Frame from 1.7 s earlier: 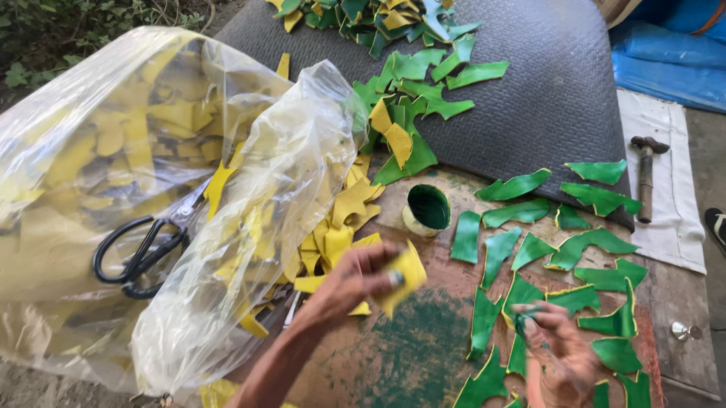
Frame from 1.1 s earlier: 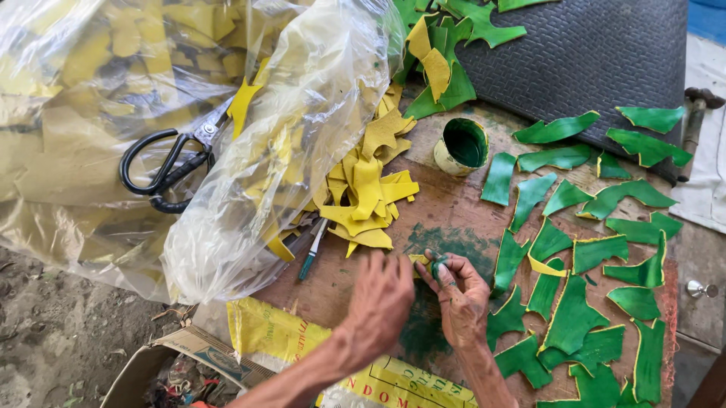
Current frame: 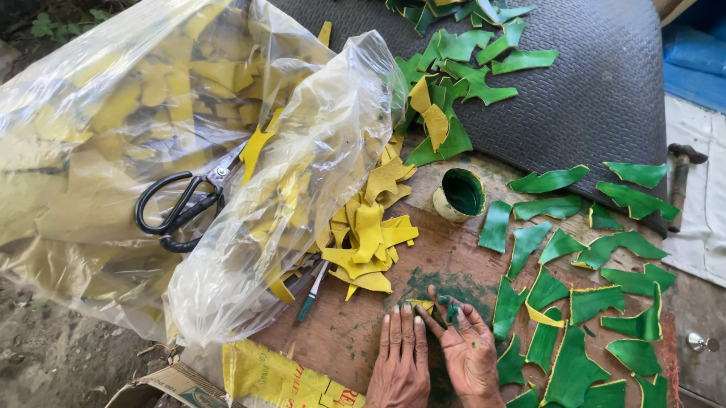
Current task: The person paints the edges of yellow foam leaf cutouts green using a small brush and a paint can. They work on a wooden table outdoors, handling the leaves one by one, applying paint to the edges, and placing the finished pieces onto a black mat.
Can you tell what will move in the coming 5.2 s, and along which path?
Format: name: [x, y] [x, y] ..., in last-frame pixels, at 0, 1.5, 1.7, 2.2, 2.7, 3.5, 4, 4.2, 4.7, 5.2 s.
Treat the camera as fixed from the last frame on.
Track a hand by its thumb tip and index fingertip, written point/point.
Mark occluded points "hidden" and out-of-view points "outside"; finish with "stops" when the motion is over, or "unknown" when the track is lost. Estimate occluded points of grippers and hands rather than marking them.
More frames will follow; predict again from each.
small green paint-soaked sponge: [450, 312] [445, 295] [444, 293] [446, 291] [476, 192] [465, 193] [471, 210] [475, 218] [416, 328] hidden
left hand: [421, 354]/[414, 318] [407, 356]/[418, 326] [399, 350]/[406, 326] [378, 333]/[407, 315] [382, 330]/[422, 298] [380, 339]/[422, 302] [378, 334]/[421, 302] [380, 336]/[421, 301] [381, 325]/[404, 312] [389, 318]/[419, 295]
right hand: [459, 312]/[457, 305] [447, 294]/[445, 291] [448, 295]/[446, 292] [448, 289]/[447, 288] [472, 191]/[478, 187] [467, 196]/[468, 189] [467, 187]/[476, 174] [476, 218]/[485, 214] [413, 331]/[420, 321] [406, 337]/[414, 326]

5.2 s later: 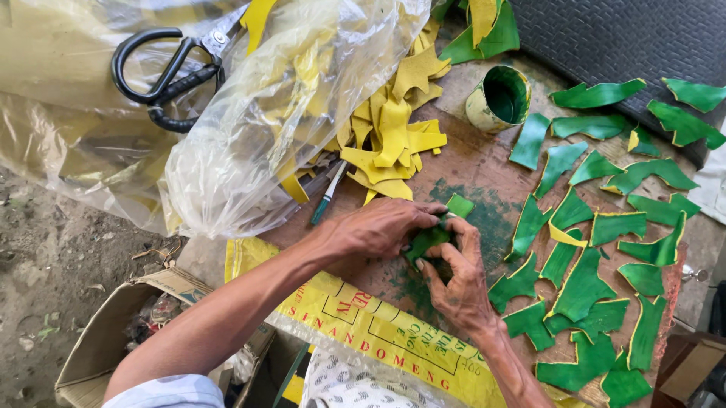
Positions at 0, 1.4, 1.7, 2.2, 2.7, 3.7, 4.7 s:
left hand: [405, 246]/[438, 225] [385, 242]/[443, 202] [384, 237]/[440, 194] [410, 281]/[407, 229] [410, 278]/[403, 226] [415, 283]/[415, 225] [427, 259]/[414, 212]
right hand: [422, 265]/[432, 255] [412, 251]/[422, 244] [421, 246]/[430, 240] [424, 258]/[434, 251] [414, 266]/[421, 258] [448, 225]/[459, 221] [447, 230]/[461, 227]

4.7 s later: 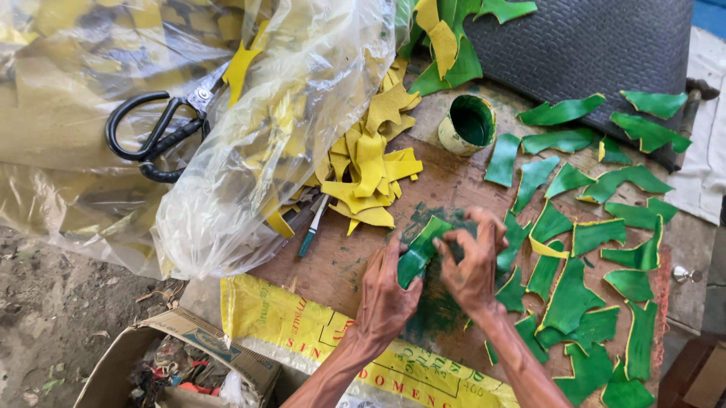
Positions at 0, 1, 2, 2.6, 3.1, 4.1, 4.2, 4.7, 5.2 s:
small green paint-soaked sponge: hidden hidden hidden hidden [459, 214] hidden hidden [428, 256] hidden
left hand: [417, 275]/[399, 230] [418, 277]/[401, 234] [414, 275]/[396, 230] [412, 287]/[400, 244] [411, 285]/[398, 243] [411, 286]/[397, 242] [412, 286]/[398, 243] [415, 287]/[402, 241] [374, 258]/[381, 256]
right hand: [435, 245]/[448, 241] [442, 209]/[452, 210] [450, 240]/[460, 241] [433, 234]/[443, 231] [458, 215]/[469, 215] [423, 236]/[432, 232] [429, 217]/[443, 213] [423, 264]/[427, 257] [406, 279]/[414, 270]

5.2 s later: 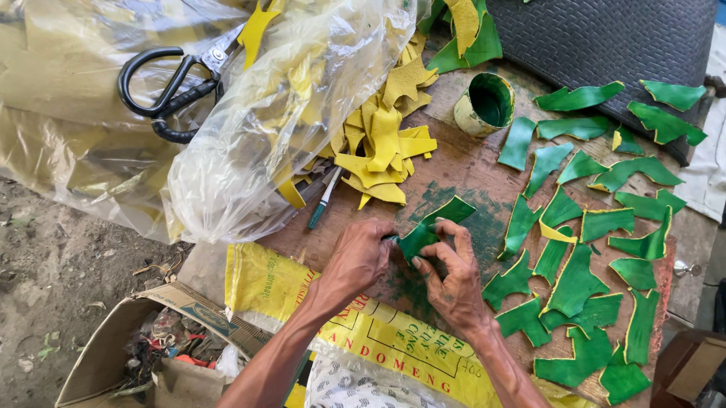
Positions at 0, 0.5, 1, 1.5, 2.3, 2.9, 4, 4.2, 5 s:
left hand: [386, 239]/[393, 238] [389, 243]/[388, 247] [391, 244]/[388, 241] [393, 245]/[386, 240] [391, 246]/[386, 244] [394, 245]/[388, 244] [419, 273]/[411, 214] [428, 276]/[424, 213] [416, 276]/[401, 224]
right hand: [417, 262]/[425, 253] [423, 247]/[432, 243] [414, 257]/[425, 252] [416, 270]/[424, 261] [414, 243]/[425, 241] [418, 248]/[429, 242] [433, 233]/[444, 228] [431, 234]/[443, 228] [417, 239]/[429, 235]

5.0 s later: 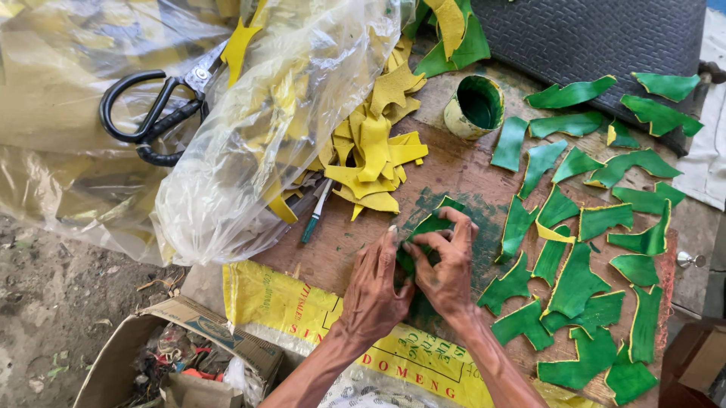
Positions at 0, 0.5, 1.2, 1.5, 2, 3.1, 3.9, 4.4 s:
left hand: [410, 279]/[391, 228] [407, 275]/[384, 223] [407, 276]/[383, 222] [407, 276]/[382, 222] [408, 279]/[392, 221] [417, 266]/[401, 213] [416, 269]/[396, 220] [416, 272]/[397, 225]
right hand: [410, 241]/[421, 237] [404, 247]/[414, 239] [406, 253]/[415, 246] [403, 253]/[412, 243] [436, 218]/[443, 216] [452, 233]/[465, 233] [425, 236]/[436, 227] [443, 232]/[456, 230]

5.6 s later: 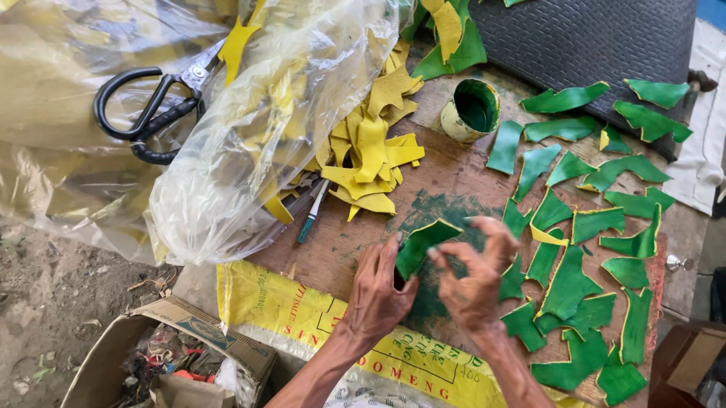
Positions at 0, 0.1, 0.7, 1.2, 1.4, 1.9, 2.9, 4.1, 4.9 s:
long foam cutout, yellow painted green: [422, 244] [421, 243] [444, 227] [593, 67] [621, 60] [651, 72] [616, 81] stops
wide triangular green foam cutout: [471, 46] [471, 46] [471, 46] [471, 46] [471, 46] [471, 46] [471, 46] [419, 244] [429, 241]
small green paint-soaked sponge: hidden hidden [559, 232] [555, 245] [554, 246] [542, 251] [544, 248] [531, 132] [486, 125]
left hand: [414, 274]/[397, 231] [413, 275]/[396, 231] [427, 263]/[413, 218] [560, 105]/[570, 61] [589, 89]/[595, 58] [616, 91]/[626, 67] [470, 45]/[496, 4] [392, 236]/[391, 228] [403, 235]/[399, 226]
right hand: [431, 250]/[444, 250] [421, 251]/[433, 247] [552, 233]/[571, 236] [550, 247]/[562, 245] [549, 248]/[561, 246] [534, 252]/[550, 250] [544, 250]/[556, 246] [537, 126]/[534, 115] [487, 130]/[485, 119]

